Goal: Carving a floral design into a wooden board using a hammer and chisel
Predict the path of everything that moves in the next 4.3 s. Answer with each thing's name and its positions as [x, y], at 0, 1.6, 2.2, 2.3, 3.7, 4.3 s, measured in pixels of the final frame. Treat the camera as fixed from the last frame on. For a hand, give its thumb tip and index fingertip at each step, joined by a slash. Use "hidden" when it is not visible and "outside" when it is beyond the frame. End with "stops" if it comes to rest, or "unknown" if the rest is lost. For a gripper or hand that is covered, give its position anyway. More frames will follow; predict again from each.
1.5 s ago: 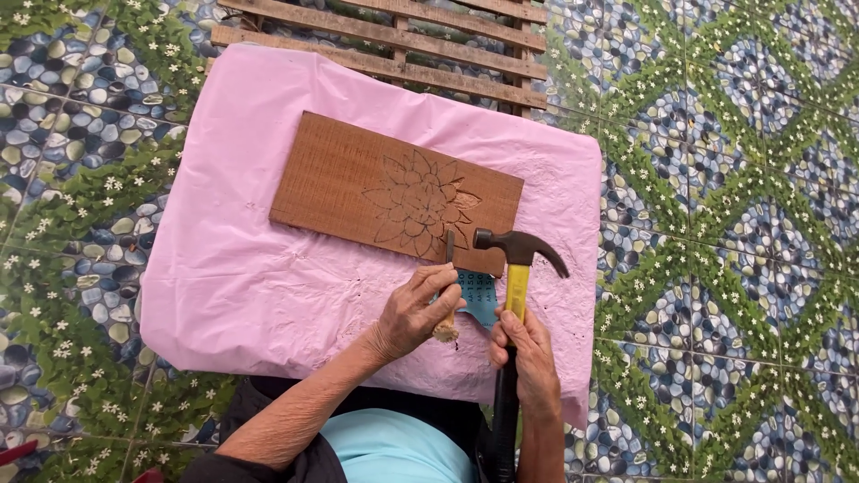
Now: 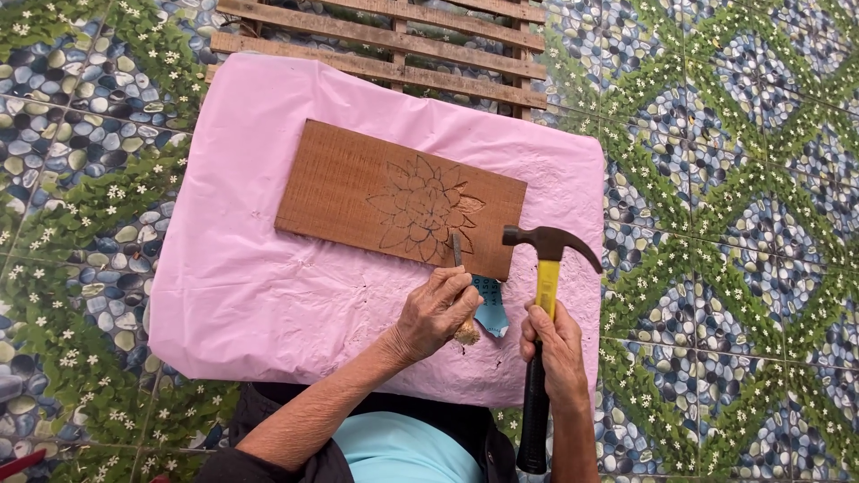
claw hammer with yellow and black handle: [545, 311] [541, 424] [537, 433] [527, 418] [549, 420] [557, 396]
right hand: [534, 307]/[527, 309] [534, 425]/[538, 413] [515, 375]/[507, 375] [558, 427]/[545, 435] [515, 373]/[512, 376] [537, 406]/[552, 400]

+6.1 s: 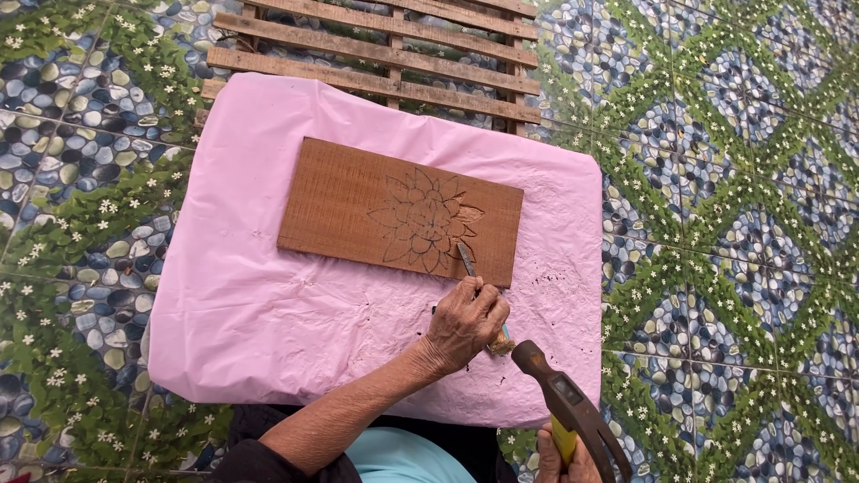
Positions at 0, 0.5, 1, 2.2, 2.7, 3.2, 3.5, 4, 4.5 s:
claw hammer with yellow and black handle: [565, 424] [571, 429] [579, 434] [571, 394] [589, 406] [622, 422] [590, 406] [591, 407] [569, 382]
wooden-handled chisel: [481, 298] [485, 297] [491, 290] [499, 274] [501, 278] [497, 273] stops
left hand: [495, 294]/[498, 302] [498, 292]/[493, 304] [504, 279]/[506, 291] [517, 269]/[518, 283] [520, 269]/[518, 286] [516, 265]/[516, 284] [516, 264]/[514, 284] [515, 258]/[513, 278] [509, 260]/[509, 273]

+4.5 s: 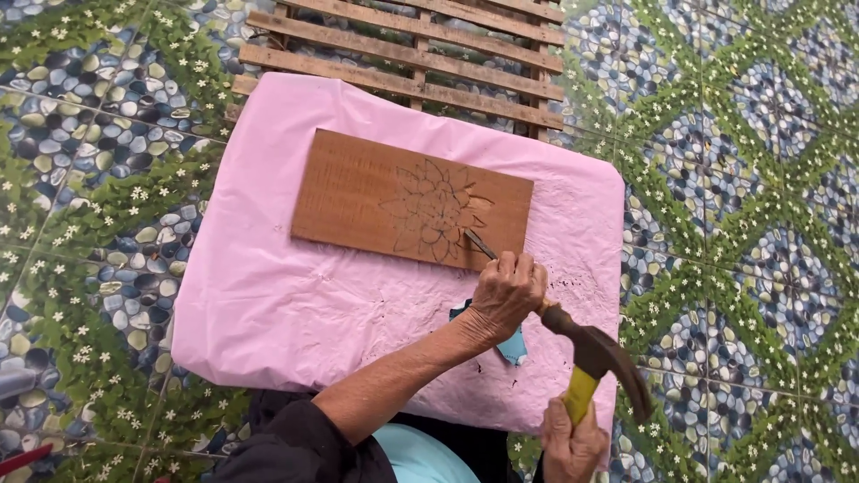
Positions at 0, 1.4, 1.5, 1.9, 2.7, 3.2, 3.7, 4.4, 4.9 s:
claw hammer with yellow and black handle: [581, 389] [602, 400] [605, 400] [579, 386] [604, 375] [597, 376] [598, 380] [640, 407] [634, 407]
wooden-handled chisel: [509, 271] [500, 277] [493, 278] [422, 261] [494, 256] [505, 262] [504, 257] stops
left hand: [526, 263]/[526, 276] [516, 267]/[520, 278] [513, 265]/[515, 278] [475, 255]/[450, 270] [545, 267]/[527, 266] [545, 287]/[532, 283] [552, 274]/[529, 274] [544, 267]/[531, 272] [543, 265]/[534, 270]
right hand: [567, 410]/[553, 425] [578, 408]/[570, 414] [580, 405]/[572, 411] [557, 405]/[555, 405] [588, 386]/[574, 385] [581, 388]/[568, 386] [582, 393]/[569, 391] [600, 405]/[589, 408] [598, 402]/[588, 407]

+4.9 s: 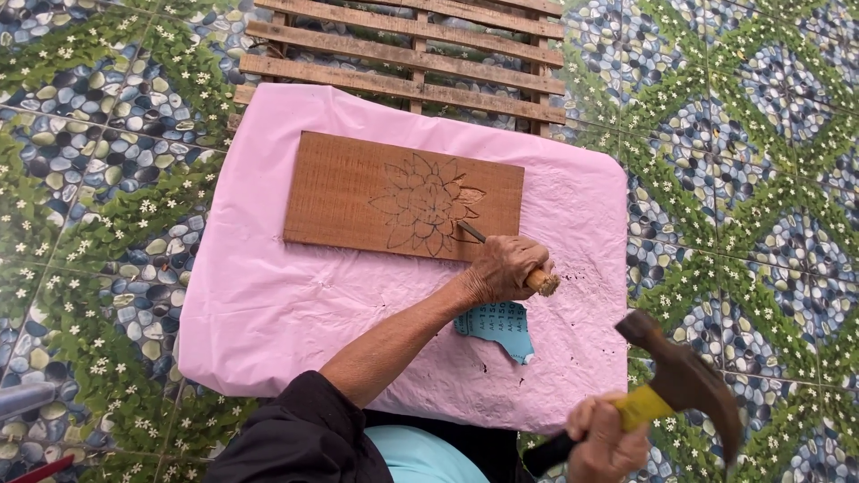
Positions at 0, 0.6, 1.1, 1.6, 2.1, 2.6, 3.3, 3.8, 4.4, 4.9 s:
claw hammer with yellow and black handle: [642, 405] [584, 366] [603, 377] [585, 388] [561, 383] [557, 382] [548, 378] stops
wooden-handled chisel: [505, 255] [498, 251] [501, 252] [414, 222] [425, 210] [426, 225] [371, 265] [398, 236] [394, 239] [488, 238]
left hand: [545, 265]/[535, 270] [545, 263]/[533, 263] [551, 275]/[536, 270] [469, 218]/[447, 219] [460, 213]/[454, 215] [458, 223]/[452, 227] [421, 255]/[404, 260] [432, 242]/[452, 212] [442, 235]/[437, 232] [544, 237]/[522, 245]
right hand: [605, 402]/[595, 406] [569, 383]/[559, 388] [581, 396]/[570, 403] [565, 402]/[559, 405] [543, 398]/[536, 403] [540, 395]/[535, 401] [532, 391]/[528, 398] stops

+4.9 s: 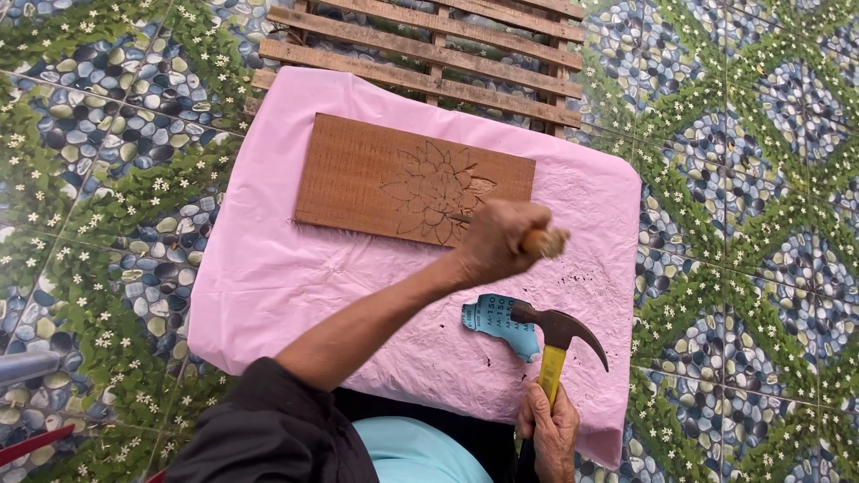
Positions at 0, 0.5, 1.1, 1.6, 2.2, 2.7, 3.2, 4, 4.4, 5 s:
claw hammer with yellow and black handle: [550, 373] [554, 374] [553, 374] [553, 374] [553, 373] [552, 372] [552, 372] [553, 372] [554, 374] [584, 358]
wooden-handled chisel: [505, 232] [520, 249] [513, 253] [522, 254] [534, 269] [526, 251] [514, 245] [507, 246] [501, 245] [497, 244]
left hand: [562, 234]/[539, 241] [567, 273]/[550, 257] [571, 280]/[544, 265] [573, 302]/[562, 267] [599, 306]/[580, 286] [583, 265]/[560, 265] [567, 254]/[547, 256] [558, 254]/[532, 259] [552, 253]/[525, 259] [547, 250]/[526, 258]
right hand: [532, 385]/[529, 393] [534, 386]/[530, 393] [535, 385]/[531, 392] [534, 385]/[532, 396] [534, 385]/[532, 394] [533, 385]/[530, 391] [533, 385]/[530, 394] [533, 385]/[530, 395] [535, 386]/[531, 393] [567, 371]/[567, 375]

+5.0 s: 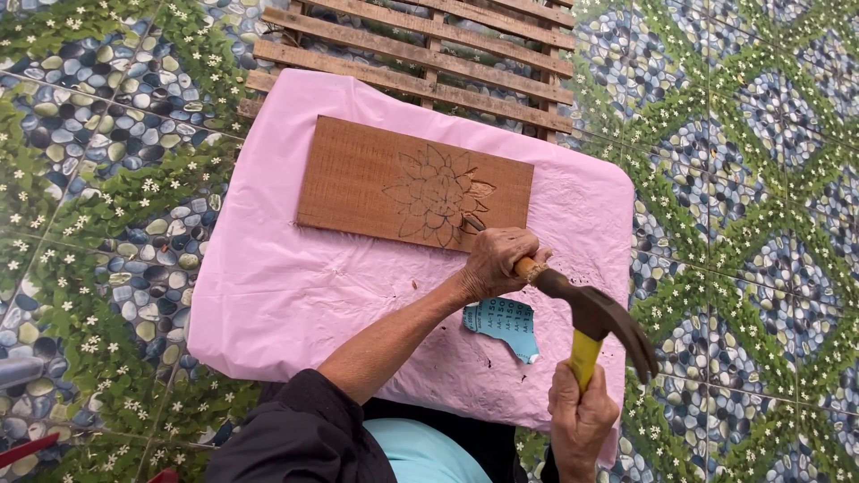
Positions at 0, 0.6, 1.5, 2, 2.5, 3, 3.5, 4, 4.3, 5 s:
claw hammer with yellow and black handle: [584, 358] [642, 386] [657, 404] [659, 407] [614, 389] [625, 348] [556, 270] [542, 269] [549, 311] [617, 342]
wooden-handled chisel: [501, 247] [502, 248] [501, 250] [499, 249] [497, 248] [500, 263] [272, 214] [276, 228] [279, 257] [193, 278]
wooden board with floral design: [413, 188] [413, 188] [413, 188] [413, 188] [413, 188] [413, 188] [411, 184] [420, 195] [427, 226] [425, 246]
pink plastic table cover: [416, 244] [416, 244] [416, 244] [416, 244] [416, 244] [416, 244] [416, 244] [416, 244] [414, 261] [415, 267]
left hand: [549, 253]/[529, 261] [545, 253]/[524, 263] [546, 254]/[527, 263] [541, 254]/[524, 261] [540, 254]/[522, 261] [547, 283]/[531, 275] [333, 208]/[307, 188] [318, 230]/[304, 208] [321, 264]/[310, 238] [237, 264]/[217, 270]
right hand: [567, 372]/[567, 375] [612, 385]/[600, 392] [622, 391]/[619, 393] [617, 387]/[615, 390] [595, 383]/[584, 407] [590, 358]/[590, 357] [535, 258]/[532, 241] [519, 257]/[526, 260] [528, 299]/[535, 301] [596, 337]/[604, 324]

